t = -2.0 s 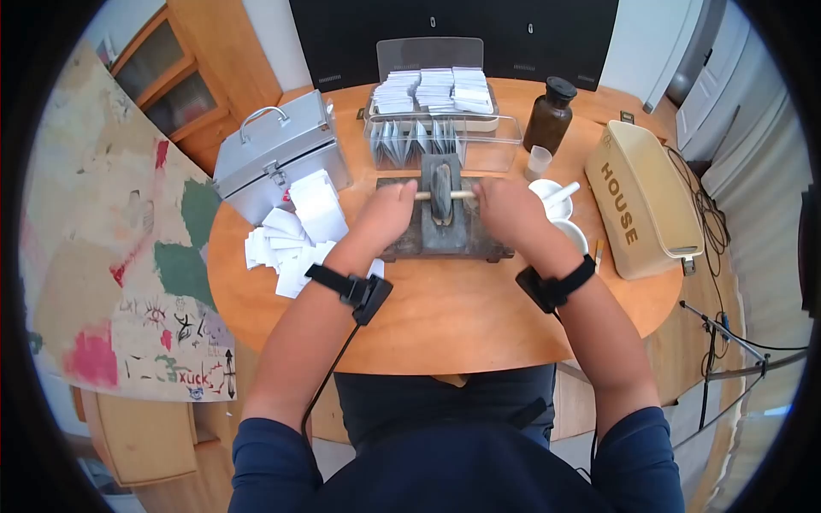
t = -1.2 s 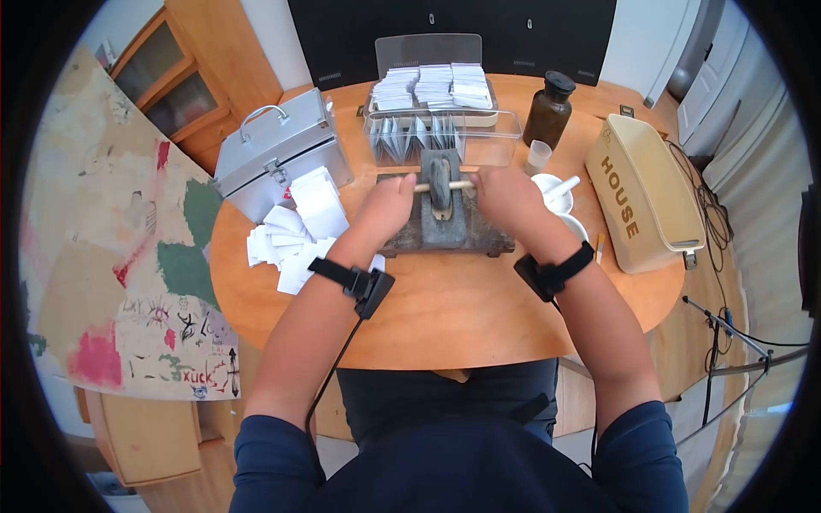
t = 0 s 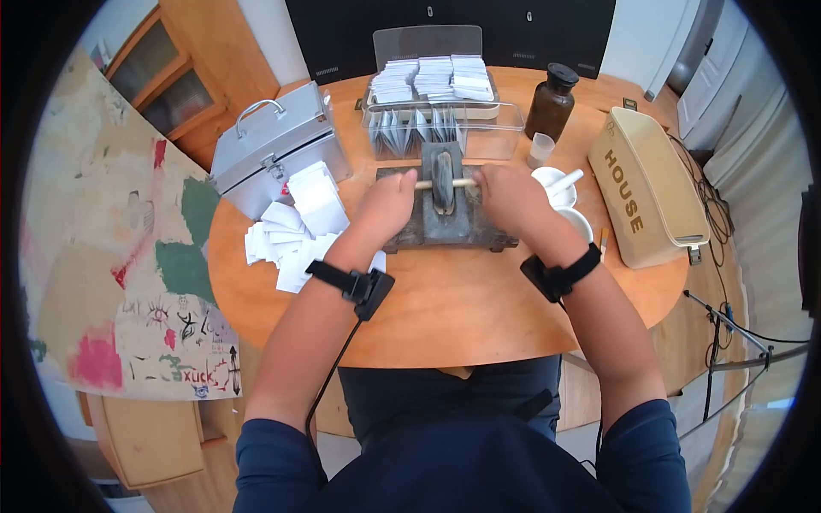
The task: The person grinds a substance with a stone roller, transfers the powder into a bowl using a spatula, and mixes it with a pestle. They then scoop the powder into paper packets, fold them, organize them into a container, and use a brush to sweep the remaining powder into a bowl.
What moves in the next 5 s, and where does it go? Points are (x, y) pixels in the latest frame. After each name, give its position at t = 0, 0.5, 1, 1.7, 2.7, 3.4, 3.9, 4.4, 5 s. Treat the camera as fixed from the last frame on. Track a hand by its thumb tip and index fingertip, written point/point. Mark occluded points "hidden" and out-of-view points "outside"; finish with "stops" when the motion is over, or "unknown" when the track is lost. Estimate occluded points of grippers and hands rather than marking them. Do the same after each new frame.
left hand: (411, 171)/(405, 198) (410, 158)/(406, 187) (411, 161)/(405, 191) (413, 168)/(404, 192) (422, 167)/(410, 190) (417, 188)/(403, 213) (415, 176)/(405, 197) (415, 175)/(406, 197) (415, 164)/(407, 186)
right hand: (477, 176)/(488, 190) (476, 167)/(485, 178) (481, 169)/(488, 183) (478, 167)/(490, 182) (486, 173)/(490, 185) (485, 191)/(491, 204) (482, 177)/(489, 191) (477, 176)/(484, 186) (480, 170)/(489, 183)

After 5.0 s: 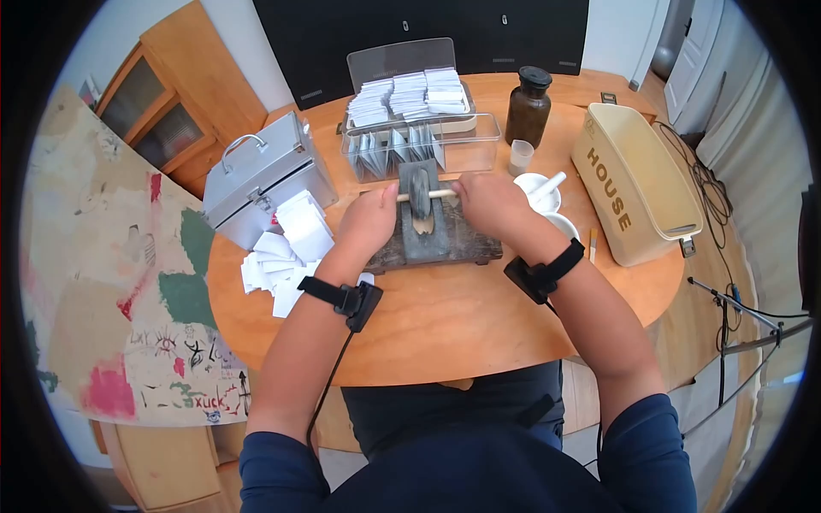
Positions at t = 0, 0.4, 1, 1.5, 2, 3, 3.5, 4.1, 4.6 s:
stone roller wheel with wooden axle: (419, 195) (420, 190) (419, 211) (421, 206) (422, 213) (419, 193) (418, 205) (417, 213) (415, 196)
left hand: (392, 186)/(388, 207) (394, 182)/(388, 207) (391, 206)/(387, 230) (392, 196)/(389, 218) (395, 201)/(390, 222) (394, 187)/(391, 211) (392, 195)/(387, 220) (392, 208)/(389, 234) (391, 188)/(391, 217)
right hand: (456, 186)/(467, 197) (453, 183)/(466, 193) (456, 197)/(466, 207) (458, 195)/(464, 202) (462, 201)/(463, 201) (456, 190)/(458, 192) (458, 194)/(461, 199) (459, 200)/(463, 204) (454, 184)/(458, 189)

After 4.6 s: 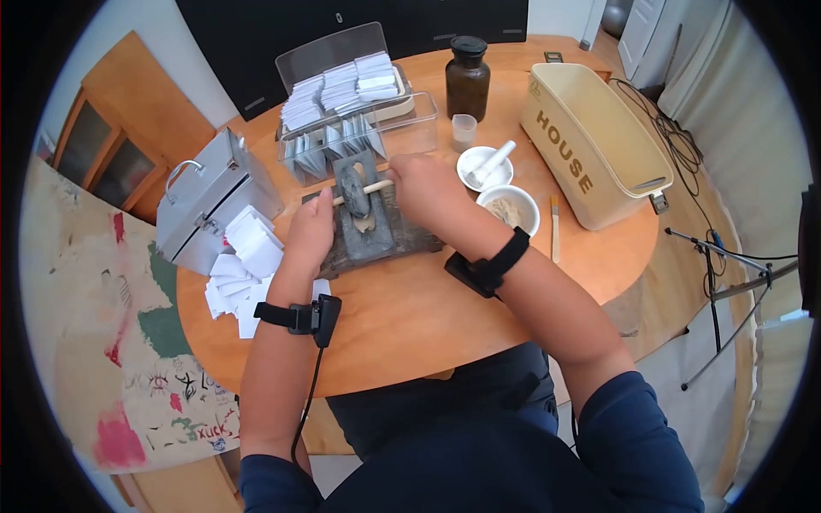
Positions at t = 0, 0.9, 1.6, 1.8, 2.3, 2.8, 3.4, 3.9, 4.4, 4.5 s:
left hand: (328, 188)/(334, 219) (329, 190)/(339, 212) (326, 191)/(332, 199) (300, 206)/(308, 210) (260, 219)/(273, 229) (268, 223)/(281, 235) unknown
right hand: (390, 174)/(396, 178) (394, 173)/(404, 179) (394, 164)/(396, 167) (453, 169)/(454, 162) (534, 268)/(530, 241) (528, 213)/(527, 207) (540, 209)/(533, 203) stops

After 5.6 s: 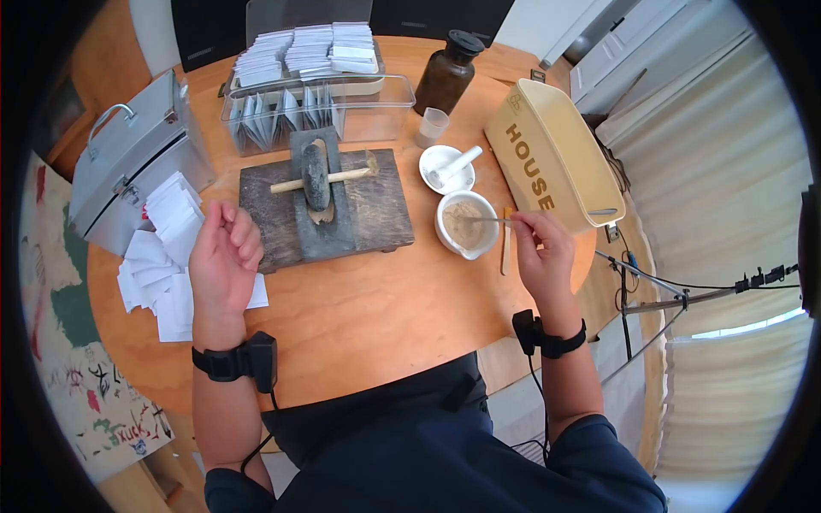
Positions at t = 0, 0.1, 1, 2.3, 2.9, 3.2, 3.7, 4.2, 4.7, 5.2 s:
stone roller wheel with wooden axle: (316, 177) (316, 177) (316, 177) (317, 178) (299, 179) (286, 188) stops
thin metal spatula: (486, 219) (486, 219) (492, 228) hidden hidden hidden (482, 243) (485, 229) (499, 218) (338, 134)
left hand: (213, 200)/(228, 219) (211, 201)/(227, 219) (213, 201)/(229, 219) (283, 174)/(286, 204) (286, 190)/(281, 152) (289, 210)/(282, 158) stops
right hand: (517, 223)/(515, 220) (518, 220)/(514, 218) (525, 241)/(538, 216) (443, 217)/(444, 208) (340, 158)/(339, 148) (311, 155)/(299, 142) (509, 192)/(509, 169) (513, 230)/(510, 227) (539, 232)/(538, 227) (388, 133)/(378, 123)

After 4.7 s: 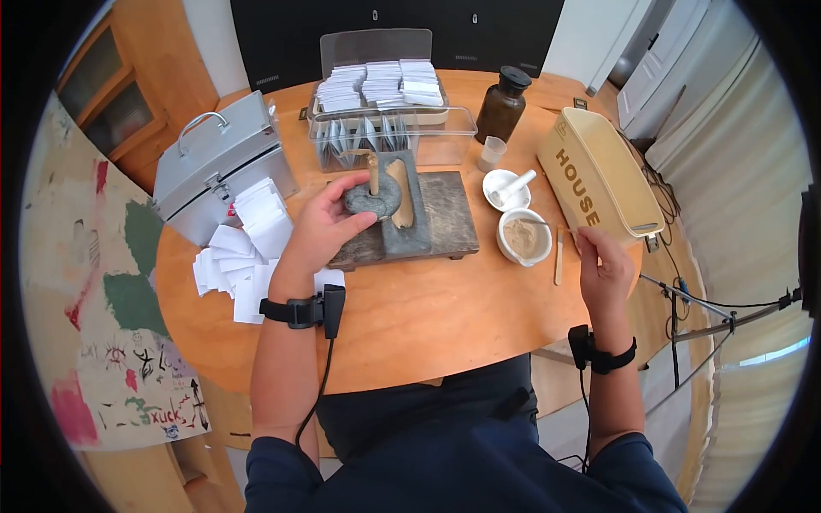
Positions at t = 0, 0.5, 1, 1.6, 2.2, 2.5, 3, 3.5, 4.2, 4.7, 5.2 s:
thin metal spatula: (549, 224) (422, 151) (418, 177) (426, 163) (425, 175) (419, 174) (424, 176) (408, 174) (416, 175) (417, 175) (418, 183)
right hand: (583, 238)/(582, 233) (460, 152)/(452, 145) (457, 188)/(443, 176) (459, 181)/(449, 168) (456, 197)/(451, 189) (453, 198)/(445, 190) (453, 201)/(450, 198) (420, 176)/(417, 168) (437, 178)/(431, 173) stops

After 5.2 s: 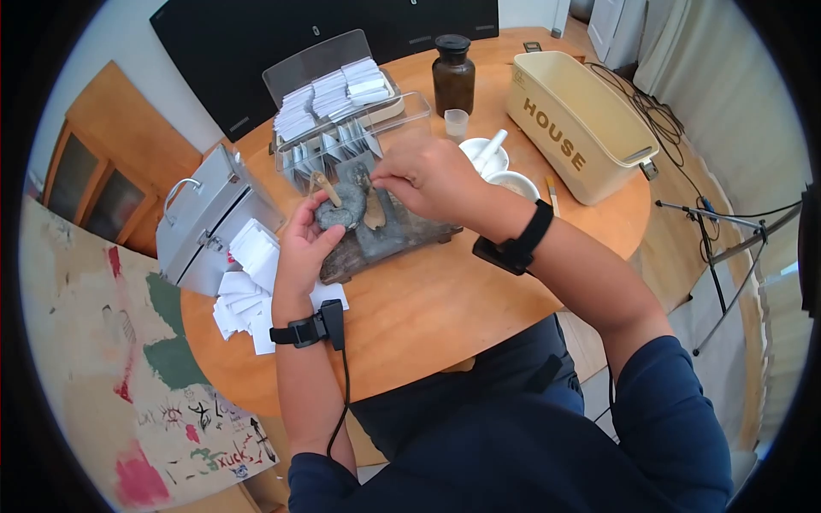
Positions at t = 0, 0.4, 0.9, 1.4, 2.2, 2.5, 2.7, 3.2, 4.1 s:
thin metal spatula: (368, 183) (389, 199) (377, 190) (378, 190) (377, 185) (381, 181) (386, 171) (389, 187) (378, 183)
right hand: (380, 178)/(379, 174) (404, 177)/(402, 177) (385, 179)/(384, 174) (382, 163)/(382, 160) (384, 165)/(387, 162) (387, 155)/(388, 152) (392, 146)/(385, 144) (400, 178)/(394, 174) (392, 176)/(386, 172)

